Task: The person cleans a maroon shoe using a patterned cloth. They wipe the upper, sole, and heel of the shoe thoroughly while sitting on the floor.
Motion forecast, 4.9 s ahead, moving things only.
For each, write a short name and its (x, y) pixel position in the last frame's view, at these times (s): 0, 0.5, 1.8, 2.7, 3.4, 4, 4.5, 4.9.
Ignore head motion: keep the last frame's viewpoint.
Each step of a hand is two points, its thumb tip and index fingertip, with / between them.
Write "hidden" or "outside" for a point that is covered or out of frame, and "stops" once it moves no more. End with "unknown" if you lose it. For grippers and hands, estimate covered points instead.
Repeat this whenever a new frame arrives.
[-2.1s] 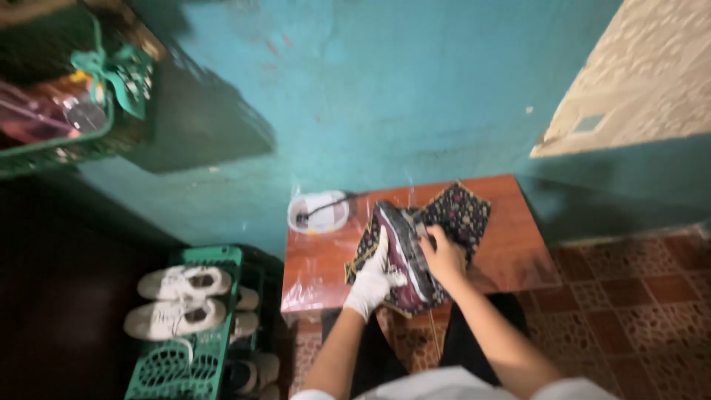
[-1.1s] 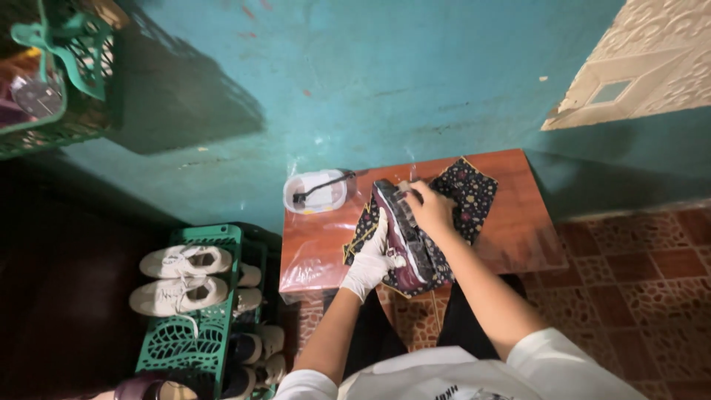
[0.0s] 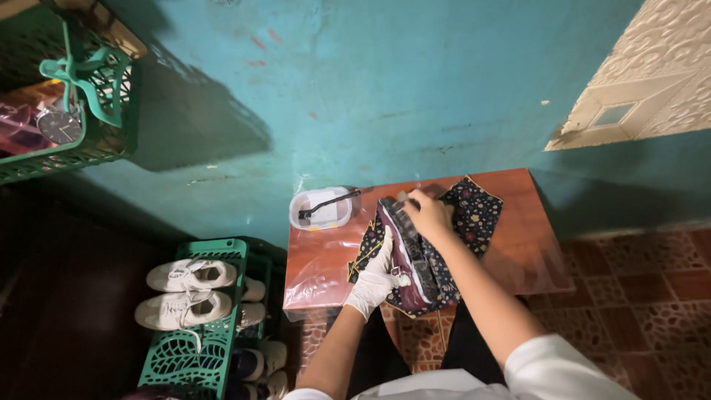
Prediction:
black floral cloth: (455, 227) (455, 227) (455, 227) (455, 227) (419, 248) (393, 266) (408, 259) (414, 240)
small scrubbing brush: (409, 203) (420, 215) (487, 201) (506, 191) stops
right hand: (400, 204)/(403, 198) (414, 218)/(420, 211) (493, 191)/(513, 179) (483, 232)/(495, 220) (435, 199)/(445, 185) (381, 208)/(374, 188) (393, 218)/(391, 209) (419, 198)/(420, 195)

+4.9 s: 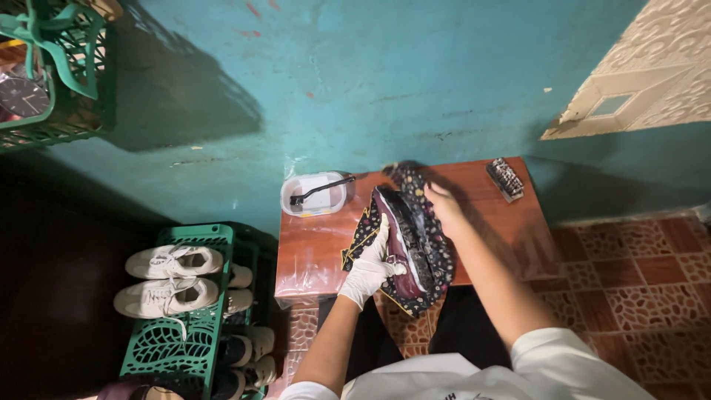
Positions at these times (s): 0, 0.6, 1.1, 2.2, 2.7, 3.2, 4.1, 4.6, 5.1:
black floral cloth: (423, 226) (424, 240) (420, 243) (404, 221) (403, 221) (433, 231) (419, 237) (442, 224) (443, 230)
right hand: (419, 183)/(419, 180) (411, 205)/(407, 198) (382, 185)/(379, 184) (401, 221)/(395, 208) (421, 242)/(416, 223) (453, 235)/(448, 227) (420, 258)/(417, 256) (471, 202)/(472, 196) (451, 269)/(456, 252)

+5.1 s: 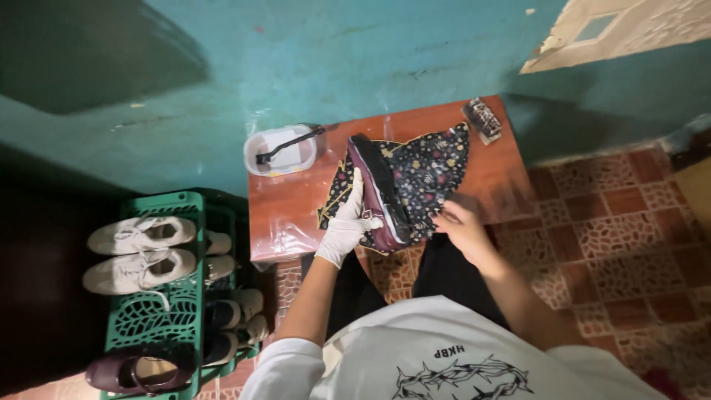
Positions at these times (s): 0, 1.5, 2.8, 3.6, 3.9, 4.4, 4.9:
maroon shoe with black sole: (379, 192) (379, 193) (378, 176) (374, 183) (361, 195) (354, 198) (312, 203)
black floral cloth: (422, 180) (415, 195) (416, 192) (415, 197) (407, 198) (395, 196) (377, 199)
left hand: (384, 224)/(358, 169) (384, 224)/(362, 171) (398, 250)/(367, 186) (403, 237)/(365, 183) (394, 249)/(354, 199) (389, 247)/(338, 202) (336, 236)/(285, 204)
right hand: (431, 219)/(436, 202) (419, 239)/(399, 227) (428, 233)/(408, 218) (433, 231)/(429, 207) (444, 191)/(451, 178) (435, 219)/(422, 220) (397, 208)/(396, 178)

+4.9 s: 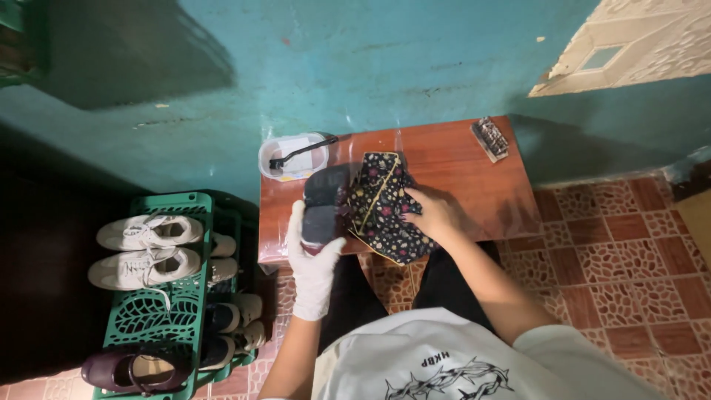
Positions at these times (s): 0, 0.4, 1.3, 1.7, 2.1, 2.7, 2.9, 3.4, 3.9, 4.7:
maroon shoe with black sole: (324, 206) (385, 202) (388, 200) (387, 210) (387, 214) (389, 218) (390, 216) (390, 218) (390, 216) (394, 206)
black floral cloth: (386, 208) (419, 208) (418, 201) (409, 187) (401, 181) (401, 183) (401, 184) (397, 180) (393, 179) (400, 176)
left hand: (346, 240)/(298, 206) (409, 254)/(393, 212) (404, 231)/(387, 207) (394, 245)/(389, 221) (391, 256)/(391, 230) (393, 261)/(395, 232) (393, 262)/(396, 232) (395, 259)/(397, 231) (397, 251)/(400, 229) (406, 244)/(405, 220)
right hand: (405, 218)/(406, 188) (437, 221)/(456, 219) (432, 197)/(428, 198) (425, 161)/(428, 152) (391, 147)/(402, 143) (395, 164)/(389, 161) (400, 167)/(388, 158) (398, 177)/(390, 171) (399, 179)/(393, 176) (409, 179)/(402, 174)

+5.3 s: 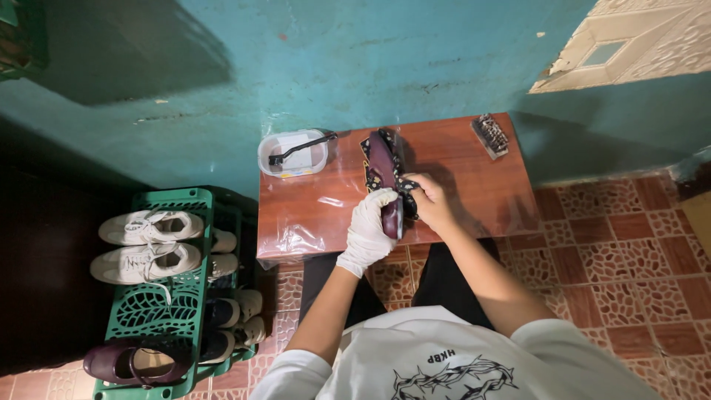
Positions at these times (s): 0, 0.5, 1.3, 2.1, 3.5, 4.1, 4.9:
maroon shoe with black sole: (386, 183) (381, 169) (395, 171) stops
black floral cloth: (402, 183) (424, 189) (415, 201) (418, 207) (418, 204) (436, 197) (425, 185)
left hand: (400, 222)/(395, 196) (392, 204)/(379, 178) (406, 213)/(387, 174) (407, 215)/(388, 171) (405, 217)/(393, 162) (396, 221)/(380, 167) (408, 221)/(399, 183)
right hand: (410, 183)/(403, 180) (446, 172)/(442, 165) (421, 196)/(415, 189) (427, 215)/(422, 211) (427, 233)/(416, 234) (476, 193)/(477, 183) (420, 215)/(414, 205)

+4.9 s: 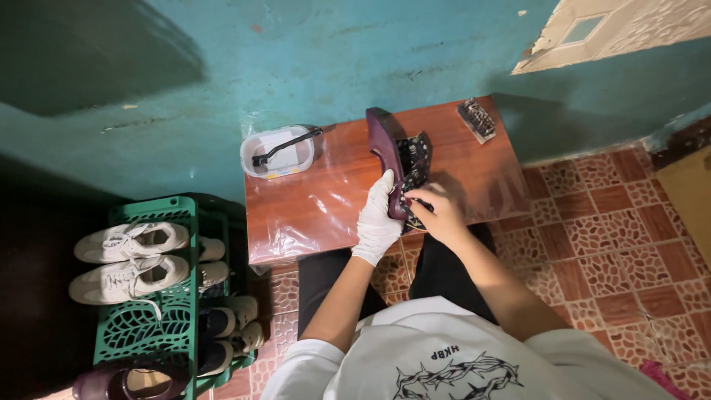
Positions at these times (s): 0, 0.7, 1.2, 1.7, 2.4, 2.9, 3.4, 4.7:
maroon shoe with black sole: (389, 162) (390, 159) (389, 159) (385, 163) (378, 163) (382, 164) (402, 165) (406, 176)
black floral cloth: (416, 173) (412, 175) (417, 172) (423, 178) (417, 176) (413, 178) (429, 158) (440, 173)
left hand: (400, 211)/(389, 172) (402, 212)/(392, 172) (400, 210)/(390, 171) (397, 214)/(376, 167) (391, 213)/(358, 166) (398, 219)/(363, 168) (411, 221)/(381, 174) (411, 229)/(389, 182)
right hand: (412, 204)/(406, 194) (411, 213)/(396, 207) (421, 196)/(404, 190) (434, 215)/(421, 205) (420, 199)/(407, 195) (422, 181)/(414, 176) (421, 171)/(406, 166) (445, 168)/(429, 156)

